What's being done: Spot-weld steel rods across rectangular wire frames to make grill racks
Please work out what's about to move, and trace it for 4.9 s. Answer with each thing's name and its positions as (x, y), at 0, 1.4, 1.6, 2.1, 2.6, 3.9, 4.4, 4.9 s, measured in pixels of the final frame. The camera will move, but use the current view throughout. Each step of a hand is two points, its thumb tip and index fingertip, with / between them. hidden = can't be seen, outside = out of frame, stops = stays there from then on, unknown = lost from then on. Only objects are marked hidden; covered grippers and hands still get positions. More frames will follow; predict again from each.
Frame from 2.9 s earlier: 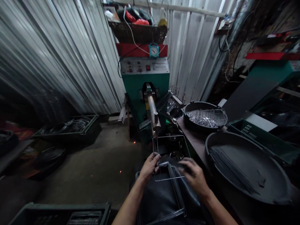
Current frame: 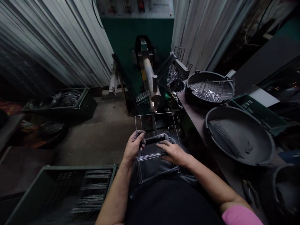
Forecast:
rectangular wire frame: (157, 134) (159, 126) (156, 119) (151, 101) (148, 106) (157, 135) (145, 139) (147, 138)
bunch of thin steel rods: (152, 156) (155, 138) (153, 135) (162, 108) (177, 118) (191, 135) (179, 126) (156, 158)
left hand: (144, 134)/(144, 133) (146, 128)/(146, 129) (143, 119)/(142, 119) (141, 99)/(139, 101) (139, 104)/(137, 107) (145, 133)/(144, 133) (131, 137)/(131, 137) (133, 136)/(133, 136)
right hand: (162, 158)/(155, 144) (162, 151)/(156, 140) (162, 140)/(159, 127) (165, 110)/(166, 110) (179, 119)/(182, 117) (191, 132)/(189, 131) (180, 137)/(177, 134) (168, 158)/(159, 146)

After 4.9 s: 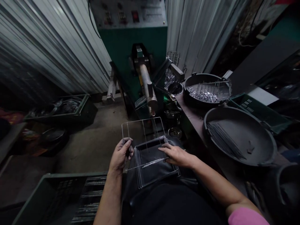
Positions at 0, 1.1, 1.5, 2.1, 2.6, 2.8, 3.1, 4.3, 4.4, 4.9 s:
rectangular wire frame: (145, 142) (146, 139) (146, 140) (145, 124) (141, 111) (140, 109) (141, 109) (141, 103) stops
bunch of thin steel rods: (155, 162) (153, 154) (153, 154) (166, 116) hidden hidden hidden (185, 137) (188, 137) (177, 129)
left hand: (131, 141)/(131, 141) (132, 139)/(133, 139) (132, 138)/(133, 138) (130, 121)/(131, 122) (128, 107)/(127, 108) (127, 106)/(127, 107) (129, 106)/(128, 107) (138, 127)/(137, 127) (135, 137)/(135, 137) (136, 145)/(137, 144)
right hand: (167, 161)/(157, 150) (166, 155)/(158, 148) (167, 153)/(159, 148) (165, 116)/(165, 114) (150, 107)/(151, 108) (149, 104)/(150, 106) (149, 104)/(151, 106) (185, 134)/(183, 135) (187, 132)/(186, 132) (180, 140)/(179, 136)

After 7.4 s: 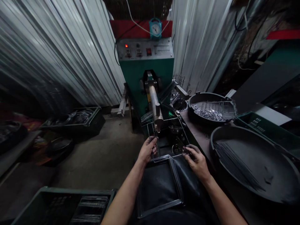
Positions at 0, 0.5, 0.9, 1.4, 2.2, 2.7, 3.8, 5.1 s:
rectangular wire frame: (169, 138) (166, 120) (167, 120) (161, 137) (160, 157) (161, 154) (154, 127) hidden
bunch of thin steel rods: (180, 154) (177, 124) (185, 124) (191, 146) (155, 184) (155, 181) (164, 135) (192, 147)
left hand: (156, 139)/(156, 139) (157, 117)/(153, 120) (157, 118)/(154, 120) (149, 137)/(148, 134) (147, 154)/(148, 153) (148, 154)/(148, 152) (144, 126)/(144, 125) unknown
right hand: (185, 155)/(182, 149) (179, 128)/(178, 127) (187, 129)/(186, 127) (190, 149)/(188, 146) (166, 184)/(159, 169) (166, 182)/(161, 169) (168, 136)/(168, 136) (186, 153)/(186, 149)

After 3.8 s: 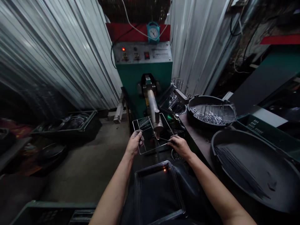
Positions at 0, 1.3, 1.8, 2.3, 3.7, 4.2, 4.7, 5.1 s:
rectangular wire frame: (154, 133) hidden hidden (151, 172) (148, 170) (147, 157) (143, 136) (143, 133)
bunch of thin steel rods: (164, 141) (193, 153) (183, 160) (168, 171) (158, 189) (167, 163) hidden hidden
right hand: (169, 143)/(168, 143) (187, 159)/(187, 155) unknown

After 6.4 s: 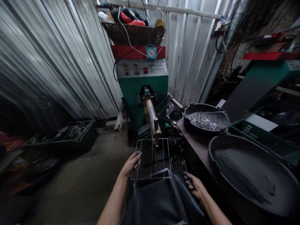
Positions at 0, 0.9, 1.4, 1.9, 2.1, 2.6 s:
rectangular wire frame: (152, 158) (144, 135) stops
bunch of thin steel rods: (186, 170) (179, 160) (169, 158) (166, 137) (168, 145) (173, 169)
left hand: (140, 154)/(141, 154) (137, 184)/(139, 183) (137, 186)/(139, 183) (136, 188)/(138, 186) (136, 188)/(138, 187) (140, 182)/(142, 186)
right hand: (187, 173)/(186, 172) (183, 176)/(182, 169) (178, 170)/(174, 163) (170, 140)/(165, 138) (172, 152)/(169, 147) (177, 204)/(172, 186)

